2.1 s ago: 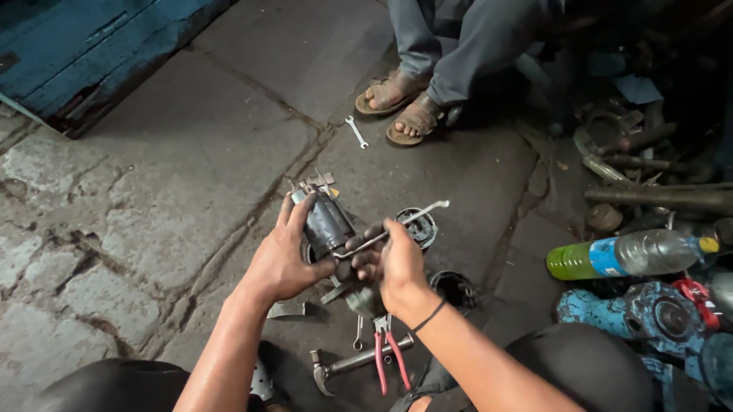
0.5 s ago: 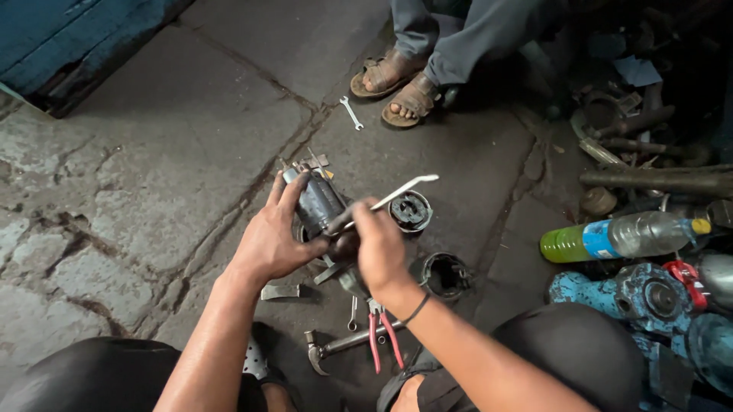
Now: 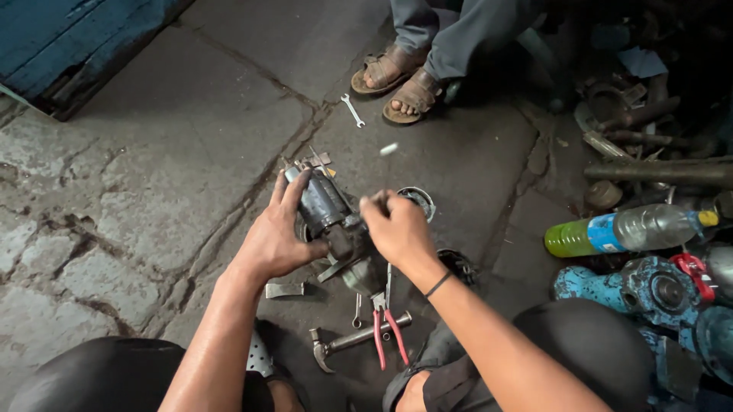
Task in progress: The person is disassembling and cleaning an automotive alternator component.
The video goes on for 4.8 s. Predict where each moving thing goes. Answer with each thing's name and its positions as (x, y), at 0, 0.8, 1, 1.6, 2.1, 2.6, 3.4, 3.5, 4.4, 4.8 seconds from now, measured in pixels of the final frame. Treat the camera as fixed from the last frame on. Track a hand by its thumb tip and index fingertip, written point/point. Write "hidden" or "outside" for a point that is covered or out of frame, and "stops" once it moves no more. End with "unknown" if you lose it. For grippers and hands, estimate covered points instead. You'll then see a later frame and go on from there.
grey metal starter motor assembly: (336, 228) (333, 229) (334, 228) (328, 225) (323, 219) (321, 222) (320, 220) (320, 220) (325, 214) (325, 208)
long offset ring wrench: (372, 192) (369, 218) (369, 221) (357, 218) (352, 217) (350, 218) (347, 204) (348, 203) (360, 209) (379, 220)
left hand: (324, 252)/(302, 168) (322, 248)/(302, 170) (319, 243)/(296, 169) (331, 228)/(310, 235) (323, 224)/(316, 238) (322, 224)/(320, 238) (321, 221)/(314, 236) (320, 222)/(314, 237) (327, 218)/(325, 232) (326, 226)/(322, 229)
right hand: (369, 194)/(369, 209) (346, 226)/(349, 228) (349, 223)/(349, 228) (343, 223)/(343, 228) (338, 218)/(338, 223) (337, 219)/(339, 225) (337, 217)/(339, 221) (337, 218)/(339, 221) (343, 215)/(346, 221) (349, 218)/(349, 220)

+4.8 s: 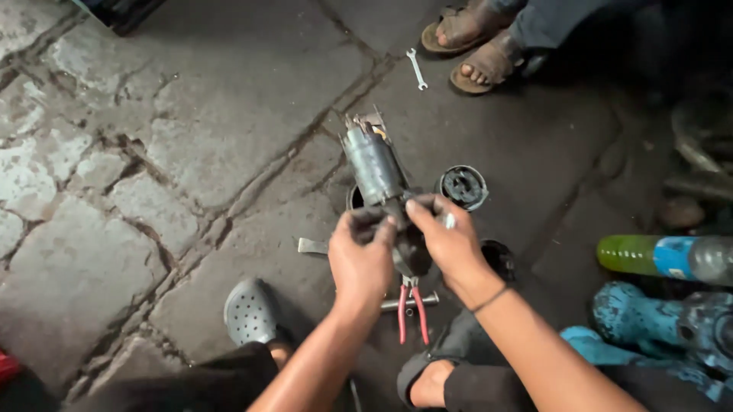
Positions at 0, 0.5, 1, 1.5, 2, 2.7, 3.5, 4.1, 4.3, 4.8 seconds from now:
long offset ring wrench: (444, 219) (439, 192) (435, 191) (432, 194) (436, 194) (429, 196) (431, 200) (431, 204) (430, 202) (429, 197)
left hand: (389, 218)/(382, 219) (397, 198)/(375, 210) (385, 203)/(369, 214) (385, 206)/(371, 215) (384, 210)/(371, 216) (397, 231)/(351, 195) (400, 238)/(350, 185) (402, 241)/(348, 185) (402, 242)/(349, 186) (392, 241)/(351, 203)
right hand: (412, 211)/(410, 212) (408, 189)/(412, 193) (402, 194)/(406, 199) (400, 195)/(399, 201) stops

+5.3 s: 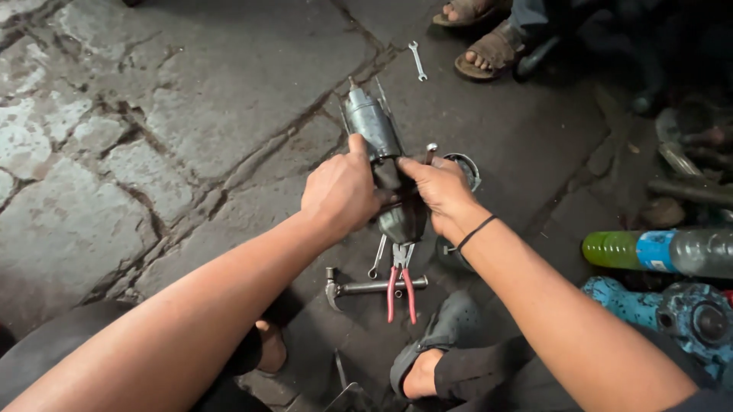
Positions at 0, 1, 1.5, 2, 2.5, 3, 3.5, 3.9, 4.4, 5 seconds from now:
long offset ring wrench: (428, 160) (423, 166) (426, 165) (427, 164) (429, 163) (438, 162) (437, 164) (404, 188) (393, 183) (389, 192)
left hand: (386, 196)/(352, 155) (391, 199)/(350, 154) (391, 198)/(349, 153) (390, 198)/(350, 153) (389, 198)/(350, 154) (392, 199)/(351, 154) (388, 198)/(351, 155) (372, 191)/(352, 156) (371, 199)/(351, 156) (369, 123)/(377, 141)
right hand: (404, 159)/(399, 165) (400, 159)/(397, 168) (399, 159)/(396, 165) (399, 157)/(395, 167) (401, 160)/(399, 168) (407, 158)/(408, 164) (403, 160)/(403, 164) (379, 170)/(397, 166) (377, 168)/(393, 162) (376, 174)/(394, 159)

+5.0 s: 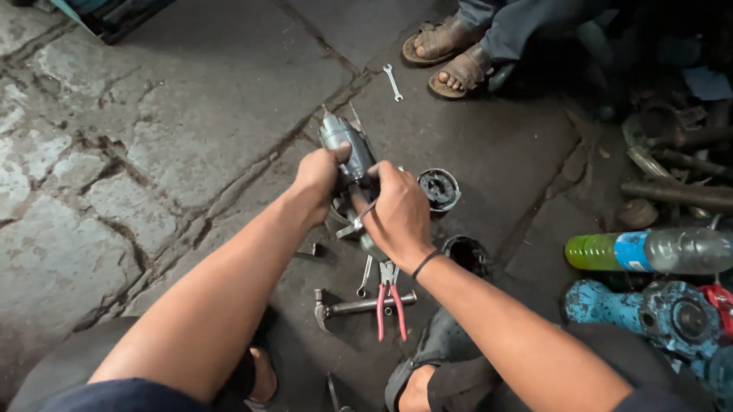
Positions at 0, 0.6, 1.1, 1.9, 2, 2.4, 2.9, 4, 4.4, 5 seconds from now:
long offset ring wrench: (369, 208) (398, 194) (406, 184) (407, 187) (416, 188) (413, 189) (411, 183) (408, 176) (403, 179) (405, 184)
left hand: (346, 144)/(355, 159) (362, 143)/(355, 162) (369, 150)/(358, 157) (365, 178)/(349, 174) (365, 179)/(344, 175) (370, 181)/(350, 175) (368, 180)/(347, 178) (370, 194)/(359, 182) stops
right hand: (355, 192)/(372, 177) (371, 187)/(384, 176) (385, 176)/(397, 170) (392, 175)/(400, 173) (392, 178)/(398, 175) (390, 179)/(399, 178) (387, 180)/(398, 177) (387, 176)/(399, 172) stops

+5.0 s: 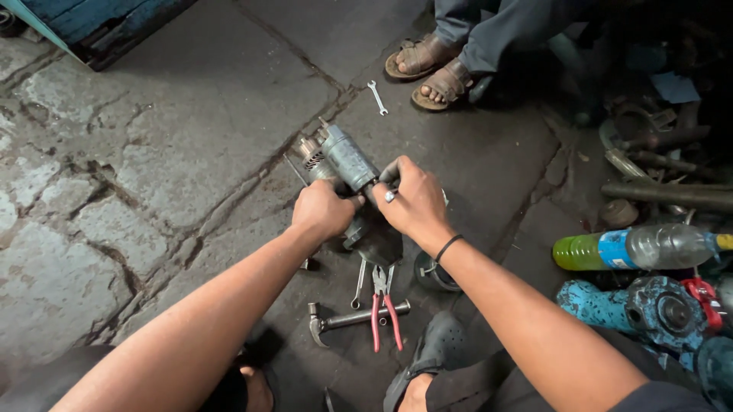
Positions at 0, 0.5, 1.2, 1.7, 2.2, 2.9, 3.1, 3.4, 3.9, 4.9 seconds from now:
long offset ring wrench: (393, 192) (392, 188) (393, 183) (391, 184) (388, 187) (392, 188) (396, 183) (394, 188) (400, 184) (404, 149)
right hand: (377, 186)/(387, 179) (372, 185)/(386, 178) (373, 185)/(385, 179) (373, 186)/(386, 182) (372, 185)/(385, 179) (374, 184)/(388, 178) (373, 185)/(387, 178) (376, 189)/(388, 180) (382, 181)/(389, 176) (403, 133)/(382, 147)

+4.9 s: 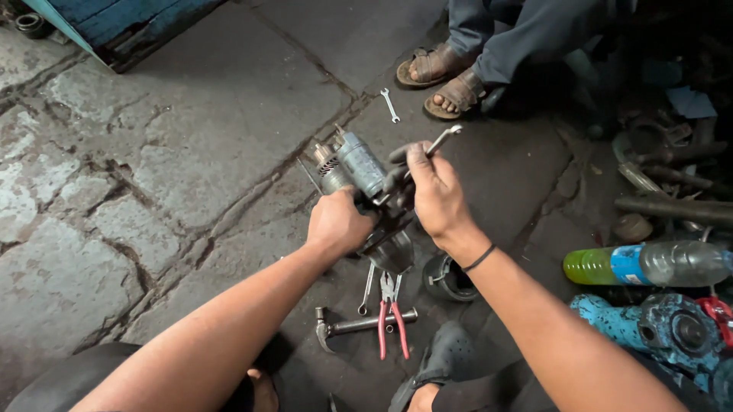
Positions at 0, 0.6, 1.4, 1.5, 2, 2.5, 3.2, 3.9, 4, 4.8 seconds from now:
grey metal starter motor assembly: (366, 200) (365, 200) (366, 203) (366, 205) (359, 198) (367, 205) (369, 200) (362, 186) (359, 193) (364, 199)
long offset ring wrench: (419, 161) (419, 164) (421, 167) (415, 166) (376, 179) (426, 170) (422, 161) (350, 212) (368, 179) (386, 171)
right hand: (419, 146)/(397, 159) (418, 157)/(398, 169) (430, 148)/(405, 169) (425, 151)/(401, 173) (369, 182)/(369, 190) (439, 151)/(412, 171) (421, 147)/(401, 172) (335, 219)/(344, 211) (358, 189)/(361, 191) (375, 178)/(385, 176)

